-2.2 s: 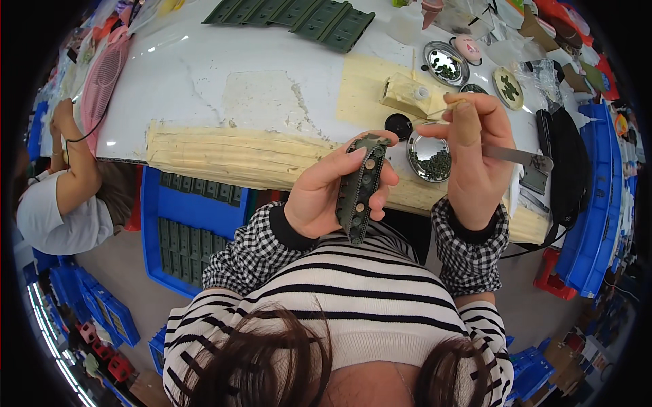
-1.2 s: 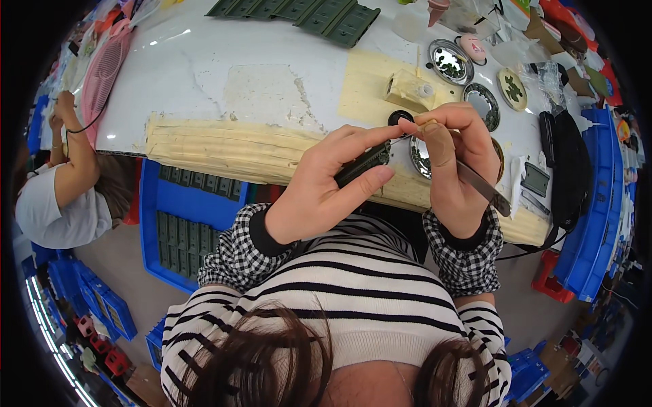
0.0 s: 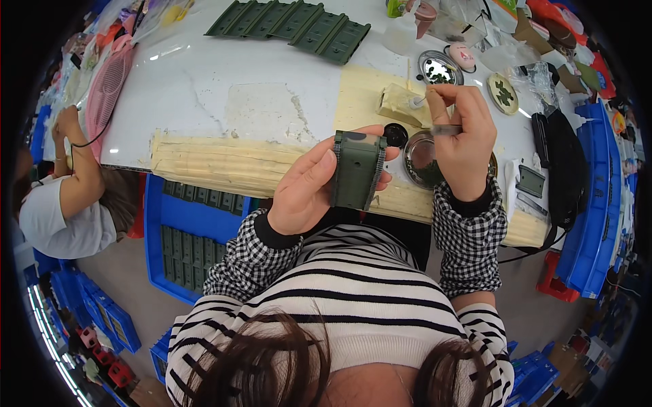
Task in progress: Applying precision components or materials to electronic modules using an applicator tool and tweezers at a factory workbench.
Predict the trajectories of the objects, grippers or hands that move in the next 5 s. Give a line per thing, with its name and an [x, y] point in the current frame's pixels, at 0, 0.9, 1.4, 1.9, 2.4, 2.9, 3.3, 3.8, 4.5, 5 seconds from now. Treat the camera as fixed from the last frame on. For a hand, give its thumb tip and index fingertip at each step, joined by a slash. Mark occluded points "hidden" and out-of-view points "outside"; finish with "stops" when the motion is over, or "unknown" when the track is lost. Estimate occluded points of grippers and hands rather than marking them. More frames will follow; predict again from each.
green toy tank chassis: [358, 170] [353, 168] [216, 100] [207, 117] stops
green toy tank chassis: [346, 42] [346, 42] [346, 42] [346, 42] [346, 42] [346, 42] [361, 36] [363, 34] [311, 119] [351, 128]
metal tweezers: [446, 130] [432, 222] [473, 75] [423, 22] [519, 146] [491, 145] [494, 142] [511, 141] [412, 35] [479, 67]
translucent plastic glue bottle: [400, 35] [400, 35] [400, 35] [400, 35] [504, 117] [486, 118] [493, 114] [503, 117] [398, 42] [395, 41]
left hand: [330, 143]/[372, 128] [327, 149]/[368, 130] [235, 97]/[211, 83] [311, 102]/[297, 88] [310, 68]/[290, 62] [364, 45]/[332, 40] [367, 48]/[340, 44] [362, 46]/[339, 42] [300, 106]/[328, 93] [312, 105]/[356, 96]
right hand: [435, 100]/[439, 90] [401, 176]/[414, 137] [459, 63]/[457, 50] [402, 38]/[427, 38] [490, 133]/[492, 109] [500, 135]/[490, 105] [509, 127]/[495, 101] [507, 135]/[501, 102] [395, 50]/[402, 28] [470, 69]/[464, 51]

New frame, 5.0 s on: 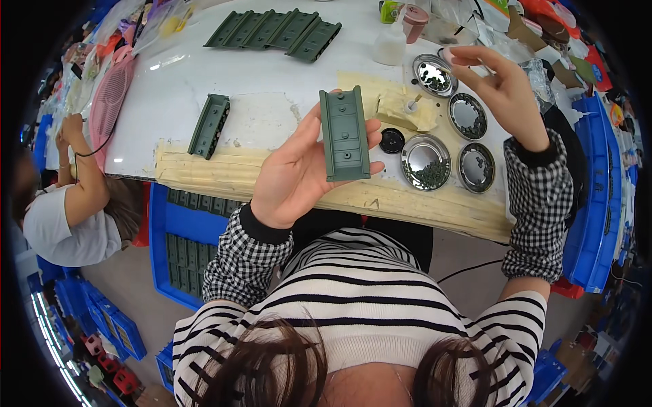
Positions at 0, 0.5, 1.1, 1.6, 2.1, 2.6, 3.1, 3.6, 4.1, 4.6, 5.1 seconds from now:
green toy tank chassis: [344, 134] [340, 140] [346, 138] [382, 181] [368, 180] [366, 184] [364, 183] [320, 154] [318, 161] [320, 156] [327, 160]
metal tweezers: [471, 67] [479, 190] [452, 177] [447, 187] [453, 186] [446, 183] [442, 184] [449, 162] [434, 157] [467, 191] [442, 189]
left hand: [309, 113]/[352, 102] [297, 132]/[329, 127] [332, 135]/[327, 115] [369, 156]/[393, 176] [363, 151]/[370, 185] [362, 152]/[371, 187] [361, 151]/[368, 187] [344, 161]/[341, 121] [336, 154]/[340, 130] [330, 147]/[342, 129] [337, 150]/[348, 134]
right hand: [462, 70]/[456, 53] [486, 168]/[447, 172] [424, 170]/[424, 165] [415, 180]/[404, 170] [420, 180]/[406, 171] [411, 178]/[397, 171] [406, 181]/[394, 171] [425, 148]/[413, 143] [418, 147]/[409, 139] [450, 174]/[422, 163] [428, 177]/[402, 169]

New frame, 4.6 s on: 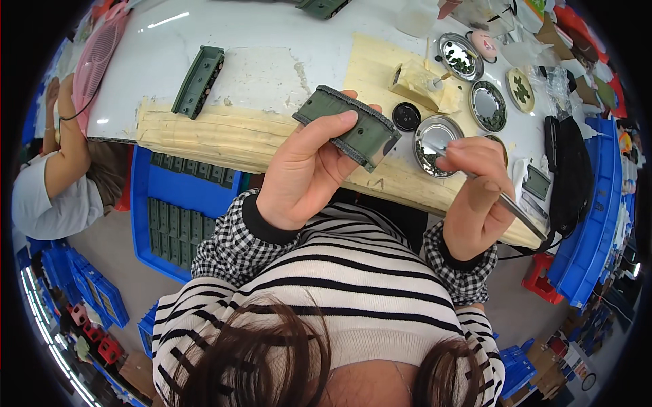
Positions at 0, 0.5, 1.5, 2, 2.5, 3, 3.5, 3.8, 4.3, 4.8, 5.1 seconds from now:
green toy tank chassis: [347, 127] [353, 131] [356, 134] [359, 136] [363, 137] [360, 136] [337, 129] [349, 130] [387, 160] [405, 168] [400, 164]
metal tweezers: [493, 192] [467, 185] [460, 203] [459, 217] [455, 219] [451, 217] [495, 174] [494, 168] [499, 182] [470, 211] [477, 183]
left hand: [340, 115]/[355, 97] [349, 119]/[361, 102] [351, 124]/[363, 100] unknown
right hand: [479, 170]/[448, 151] [454, 168]/[424, 154] [433, 183]/[422, 165] [431, 209]/[426, 173] [427, 203]/[427, 171] [422, 202]/[423, 169] [478, 153]/[465, 147] [473, 149]/[465, 147] [474, 156]/[467, 151] [420, 197]/[429, 164] [463, 172]/[434, 150]

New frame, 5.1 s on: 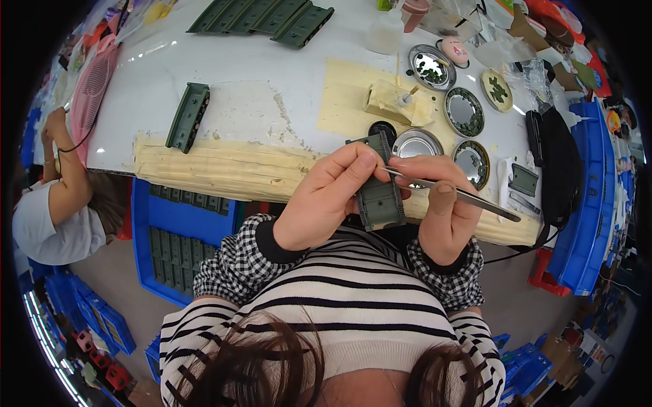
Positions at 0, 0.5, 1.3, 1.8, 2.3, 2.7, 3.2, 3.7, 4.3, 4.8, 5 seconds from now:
green toy tank chassis: [376, 181] [371, 179] [370, 176] [350, 155] [339, 150] [330, 145] [336, 144] [337, 144] [340, 145] [343, 156] [355, 178]
metal tweezers: [450, 190] [445, 190] [444, 189] [470, 172] [438, 152] [462, 177] [426, 209] [419, 212] [416, 223] [419, 141] [404, 194]
left hand: [364, 148]/[384, 175] [360, 151]/[381, 172] [363, 153]/[384, 166] [341, 144]/[356, 120] unknown
right hand: [434, 181]/[405, 164] [428, 181]/[400, 166] [431, 175]/[398, 164] [444, 149]/[419, 148] [410, 137]/[401, 135] [431, 150]/[412, 149] [386, 195]/[375, 181] [377, 199]/[370, 181] [368, 215]/[369, 186] [386, 181]/[391, 141] [374, 182]/[369, 154]

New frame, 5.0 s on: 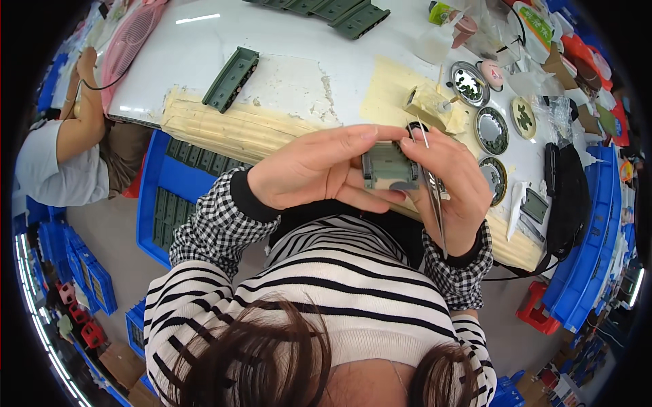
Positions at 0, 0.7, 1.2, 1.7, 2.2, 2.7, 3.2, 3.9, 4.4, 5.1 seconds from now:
green toy tank chassis: [390, 166] [398, 175] [380, 189] [377, 158] [376, 156] [370, 154] [373, 164] [382, 162] [392, 166] [393, 166]
metal tweezers: [434, 188] [452, 199] [519, 205] [501, 139] [506, 130] [490, 126] [528, 174] [432, 233] [444, 200] [436, 228]
left hand: [370, 119]/[403, 143] [364, 147]/[380, 180] [374, 221]/[408, 158] [385, 171]/[390, 135] [384, 171]/[389, 133] [382, 167]/[383, 136] [384, 168]/[391, 121] [394, 164]/[403, 169] [393, 179]/[387, 108] [391, 176]/[398, 117]
right hand: [406, 174]/[409, 144] [407, 176]/[417, 150] [516, 160]/[514, 137] [489, 137]/[497, 137] [496, 126]/[496, 123] [488, 127]/[489, 119] [503, 139]/[502, 126] [414, 176]/[420, 164] [433, 156]/[438, 142] [433, 183]/[439, 155]

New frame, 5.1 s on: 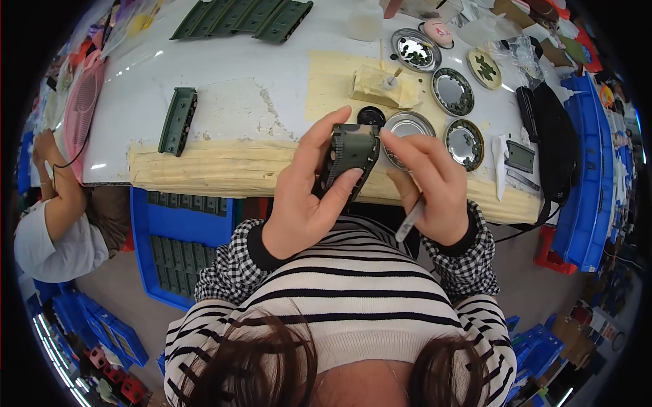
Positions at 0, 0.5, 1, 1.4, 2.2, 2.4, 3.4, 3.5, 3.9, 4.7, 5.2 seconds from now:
green toy tank chassis: [350, 163] [346, 163] [341, 164] [361, 164] [358, 161] [359, 165] [365, 165] [363, 162] [339, 164] [340, 177] [339, 168]
metal tweezers: [414, 214] [476, 143] [479, 152] [446, 174] [405, 225] [434, 209] [406, 216] [419, 211] [436, 94] [470, 140] [477, 123]
thin applicator stick: [395, 74] [395, 74] [395, 74] [395, 74] [395, 74] [395, 74] [395, 74] [395, 74] [398, 75] [392, 110] [414, 84]
left hand: [352, 172]/[341, 110] [351, 165]/[326, 104] [355, 173]/[364, 168] [375, 161]/[384, 158] [355, 155]/[361, 169] [361, 164]/[362, 124] [354, 185]/[372, 120] [358, 174]/[370, 118] [323, 131]/[352, 112] [323, 138]/[367, 123] [316, 133]/[356, 115]
right hand: [400, 167]/[396, 137] [471, 139]/[475, 135] [478, 143]/[480, 136] [392, 157]/[393, 147] [382, 179]/[381, 161] [397, 163]/[402, 151] [391, 163]/[385, 140] [391, 157]/[387, 133] [412, 85]/[411, 69] [417, 98]/[404, 95] [438, 75]/[432, 70]

